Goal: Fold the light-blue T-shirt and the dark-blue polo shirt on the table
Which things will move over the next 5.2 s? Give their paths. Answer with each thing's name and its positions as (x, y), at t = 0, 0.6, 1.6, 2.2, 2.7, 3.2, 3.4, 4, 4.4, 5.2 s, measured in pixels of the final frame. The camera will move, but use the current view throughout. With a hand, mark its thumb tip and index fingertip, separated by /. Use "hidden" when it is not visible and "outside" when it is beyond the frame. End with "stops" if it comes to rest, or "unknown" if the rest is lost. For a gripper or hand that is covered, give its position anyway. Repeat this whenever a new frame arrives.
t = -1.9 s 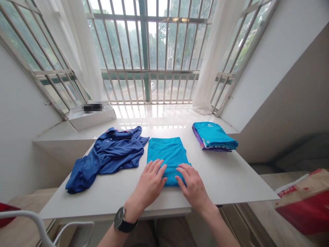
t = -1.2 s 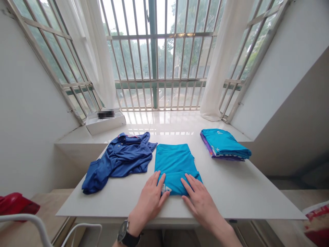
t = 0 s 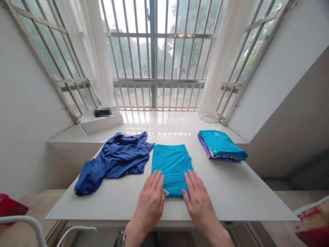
light-blue T-shirt: (172, 168) (173, 169) (172, 168) (173, 169) (173, 169) (173, 169) (172, 169) (173, 171) (176, 171) (182, 175)
right hand: (182, 190)/(183, 174) (183, 190)/(187, 176) (183, 191)/(187, 176) (184, 191)/(187, 177) (183, 191)/(186, 177) (183, 191)/(186, 176) (186, 187)/(189, 175) (186, 154)/(188, 150) (179, 185)/(180, 177) (186, 171)/(191, 161)

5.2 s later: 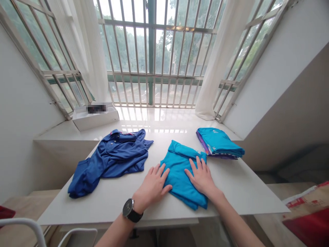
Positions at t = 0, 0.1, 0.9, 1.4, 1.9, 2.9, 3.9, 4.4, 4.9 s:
light-blue T-shirt: (182, 173) (181, 173) (176, 163) (177, 157) (176, 153) stops
left hand: (172, 186)/(171, 170) (171, 189)/(169, 171) (171, 188)/(175, 181) (169, 166)/(166, 169) (168, 158)/(162, 162) (161, 151)/(156, 158) (161, 151)/(161, 150) (164, 154)/(161, 155) (164, 154)/(162, 154)
right hand: (186, 169)/(191, 158) (184, 168)/(187, 158) (187, 191)/(182, 173) (189, 173)/(185, 170) (186, 154)/(186, 158) (188, 150)/(189, 154) (187, 153)/(188, 152) (186, 155)/(189, 155) (186, 154)/(186, 154)

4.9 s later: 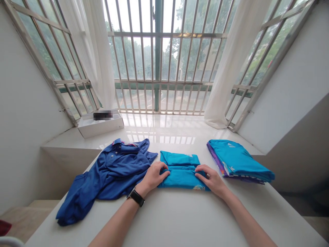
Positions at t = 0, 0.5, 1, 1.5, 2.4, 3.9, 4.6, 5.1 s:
light-blue T-shirt: (181, 171) (181, 171) (181, 170) (180, 169) (181, 168) (181, 179) (181, 186) (183, 194)
left hand: (169, 172)/(167, 171) (167, 167)/(166, 168) (166, 167)/(165, 168) (165, 167)/(169, 166) (170, 179)/(178, 173) (176, 180)/(172, 167) (174, 188)/(177, 173) (182, 207)/(182, 185)
right hand: (196, 173)/(196, 173) (196, 169)/(197, 171) (195, 169)/(195, 169) (195, 168)/(195, 169) (193, 174)/(192, 171) (186, 187)/(189, 194) (187, 183)/(192, 192) (186, 185)/(185, 177)

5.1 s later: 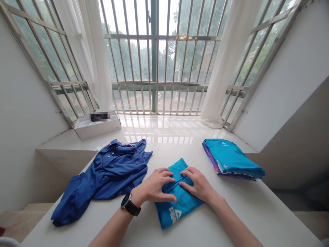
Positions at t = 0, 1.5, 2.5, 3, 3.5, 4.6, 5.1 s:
light-blue T-shirt: (178, 192) (177, 181) stops
left hand: (176, 204)/(177, 183) (166, 181)/(160, 181) (164, 175)/(157, 180) (164, 175)/(156, 177) (165, 176)/(159, 177) (165, 177)/(159, 179) (164, 174)/(160, 177)
right hand: (181, 183)/(180, 176) (187, 176)/(189, 177) (186, 176)/(189, 177) (186, 176)/(189, 177) (188, 174)/(187, 175) (187, 172)/(188, 175) (188, 170)/(189, 173)

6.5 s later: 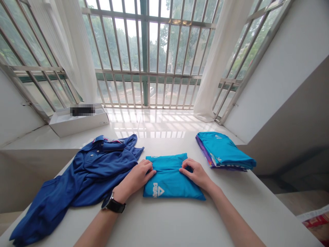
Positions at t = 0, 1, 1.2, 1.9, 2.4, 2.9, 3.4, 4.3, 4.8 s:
light-blue T-shirt: (170, 177) (172, 176) (172, 177) (170, 212) (169, 226) outside outside (238, 142) (226, 144)
left hand: (156, 171)/(152, 175) (170, 186)/(170, 170) (169, 186)/(171, 172) (159, 215)/(171, 204) outside/(182, 246) outside outside (236, 124)/(229, 127) (207, 134)/(199, 131)
right hand: (180, 168)/(184, 171) (180, 169)/(182, 169) (180, 168)/(182, 167) (185, 225)/(188, 218) outside outside/(228, 236) outside (256, 162)/(244, 153) (239, 149)/(240, 149)

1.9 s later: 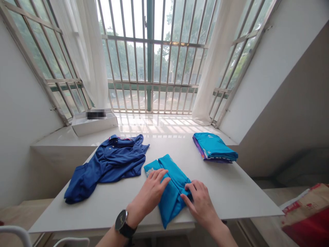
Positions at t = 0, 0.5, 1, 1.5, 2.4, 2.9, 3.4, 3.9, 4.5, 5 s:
light-blue T-shirt: (171, 187) (170, 196) (180, 218) (179, 225) (220, 137) (215, 140) (216, 140) (217, 141) (212, 143) (213, 143)
left hand: (163, 187)/(172, 180) (174, 221)/(179, 207) (171, 230)/(174, 240) (180, 213)/(177, 220) (218, 124)/(215, 127) (201, 133)/(195, 132) (206, 134)/(201, 129) (209, 134)/(205, 128) (203, 160)/(208, 152) (141, 154)/(140, 147)
right hand: (182, 194)/(184, 191) (195, 239)/(186, 223) (200, 226)/(211, 200) (199, 234)/(195, 232) (231, 149)/(225, 145) (224, 144)/(227, 144) (226, 145)/(228, 143) (233, 145)/(232, 143) (217, 138)/(219, 135) (169, 151)/(167, 147)

